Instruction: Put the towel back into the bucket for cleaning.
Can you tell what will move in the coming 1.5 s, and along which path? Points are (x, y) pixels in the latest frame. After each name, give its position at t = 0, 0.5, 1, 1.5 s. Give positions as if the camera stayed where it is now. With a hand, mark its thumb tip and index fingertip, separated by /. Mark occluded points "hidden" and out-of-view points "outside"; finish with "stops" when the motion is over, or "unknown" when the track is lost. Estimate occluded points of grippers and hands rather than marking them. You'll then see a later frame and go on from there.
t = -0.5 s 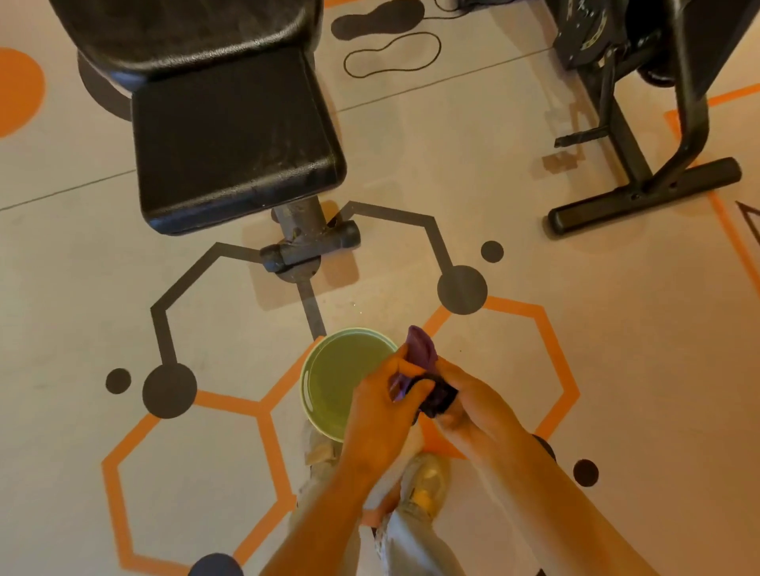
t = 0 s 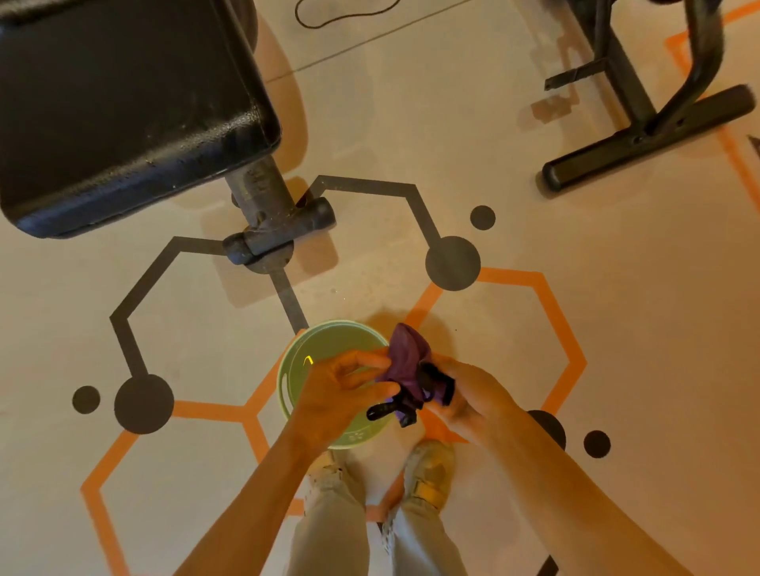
purple towel with black trim: (411, 373) (391, 363) (383, 345) (379, 343)
left hand: (393, 390)/(388, 371) (341, 360)/(345, 350) (338, 340)/(354, 332) (344, 351)/(355, 336)
right hand: (425, 361)/(408, 362) (442, 363)/(435, 349) (420, 348)/(413, 335) (408, 356)/(409, 336)

